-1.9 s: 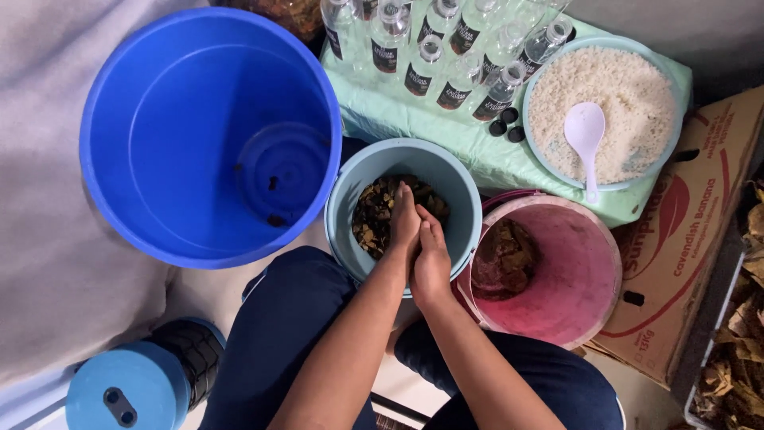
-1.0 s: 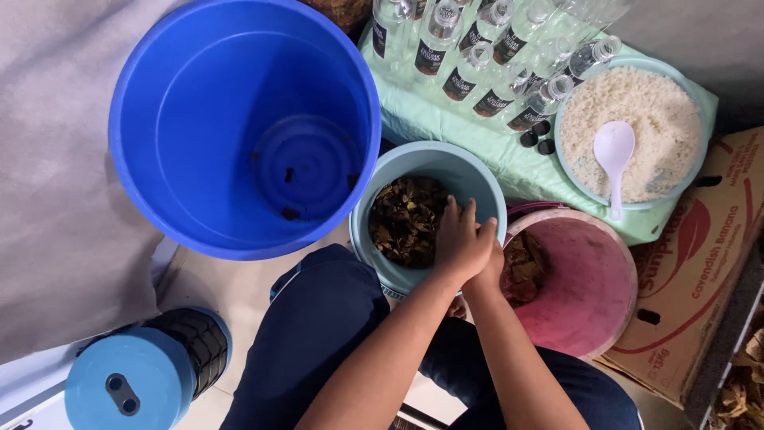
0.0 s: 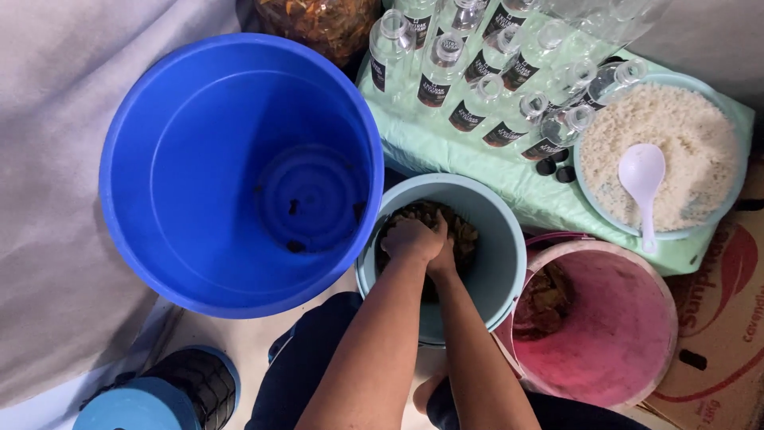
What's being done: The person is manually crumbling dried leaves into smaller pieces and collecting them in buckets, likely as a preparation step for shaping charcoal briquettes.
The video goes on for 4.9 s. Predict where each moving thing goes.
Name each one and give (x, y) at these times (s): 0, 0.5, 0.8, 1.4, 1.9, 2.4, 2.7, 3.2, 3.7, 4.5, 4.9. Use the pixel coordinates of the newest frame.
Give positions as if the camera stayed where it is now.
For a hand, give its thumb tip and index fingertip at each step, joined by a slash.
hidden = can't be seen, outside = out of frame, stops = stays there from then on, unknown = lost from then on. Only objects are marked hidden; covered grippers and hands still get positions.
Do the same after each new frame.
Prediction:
handful of dried brown leaves: hidden hidden hidden hidden hidden hidden hidden outside outside (696, 381) (671, 382)
left hand: (437, 218)/(417, 234) (433, 231)/(416, 231) (435, 238)/(425, 245) (473, 265)/(458, 289) (466, 297)/(454, 299) (464, 300)/(451, 301) (463, 299)/(452, 299) (489, 306)/(482, 305) outside (710, 352)/(662, 329) (687, 338)/(688, 360)
right hand: (410, 244)/(433, 225) (443, 264)/(440, 272) (444, 263)/(452, 238) (571, 304)/(582, 289) outside outside outside outside outside outside outside

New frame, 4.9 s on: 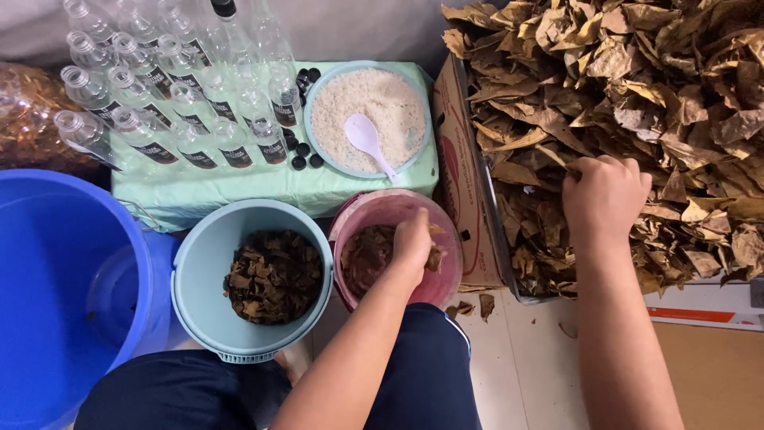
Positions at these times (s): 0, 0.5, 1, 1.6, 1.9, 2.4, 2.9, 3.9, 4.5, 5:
handful of dried brown leaves: (432, 248) (463, 236) (401, 254) (277, 210) (276, 227) (276, 250) (268, 251) (279, 244) (285, 252) (289, 258)
dried brown leaf: (561, 164) (465, 211) (404, 234) hidden hidden hidden hidden hidden hidden hidden
left hand: (420, 214)/(435, 228) (446, 178)/(483, 203) (400, 216)/(412, 242) (296, 204)/(295, 191) (216, 203)/(252, 211) (254, 222)/(281, 219) (269, 233)/(292, 237) (281, 240)/(281, 232) (248, 229)/(249, 225) (265, 249)/(283, 246)
right hand: (577, 175)/(577, 166) (483, 225)/(480, 220) (408, 265)/(409, 258) (276, 202)/(287, 168) (238, 220)/(240, 199) (266, 226)/(260, 262) (267, 259)/(261, 237) (274, 235)/(269, 225) (262, 244)/(251, 243) (298, 237)/(289, 257)

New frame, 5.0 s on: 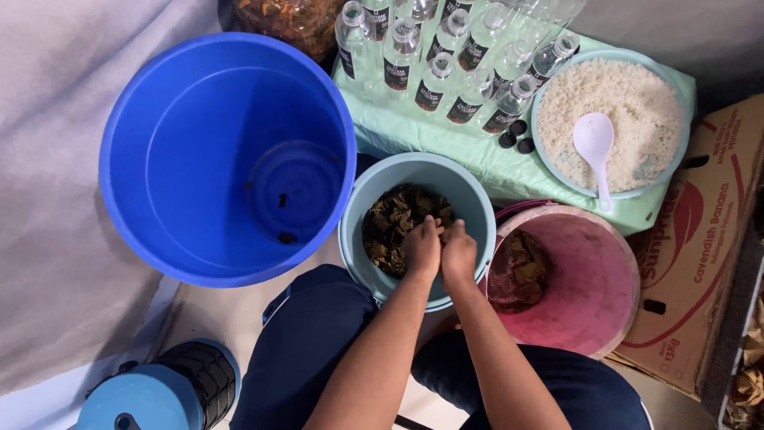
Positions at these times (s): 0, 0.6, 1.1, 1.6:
left hand: (427, 218)/(438, 221) (429, 229)/(426, 228) (425, 228)/(427, 228) (432, 253)/(433, 255)
right hand: (462, 222)/(442, 236) (443, 233)/(453, 222) (521, 248)/(530, 228) outside

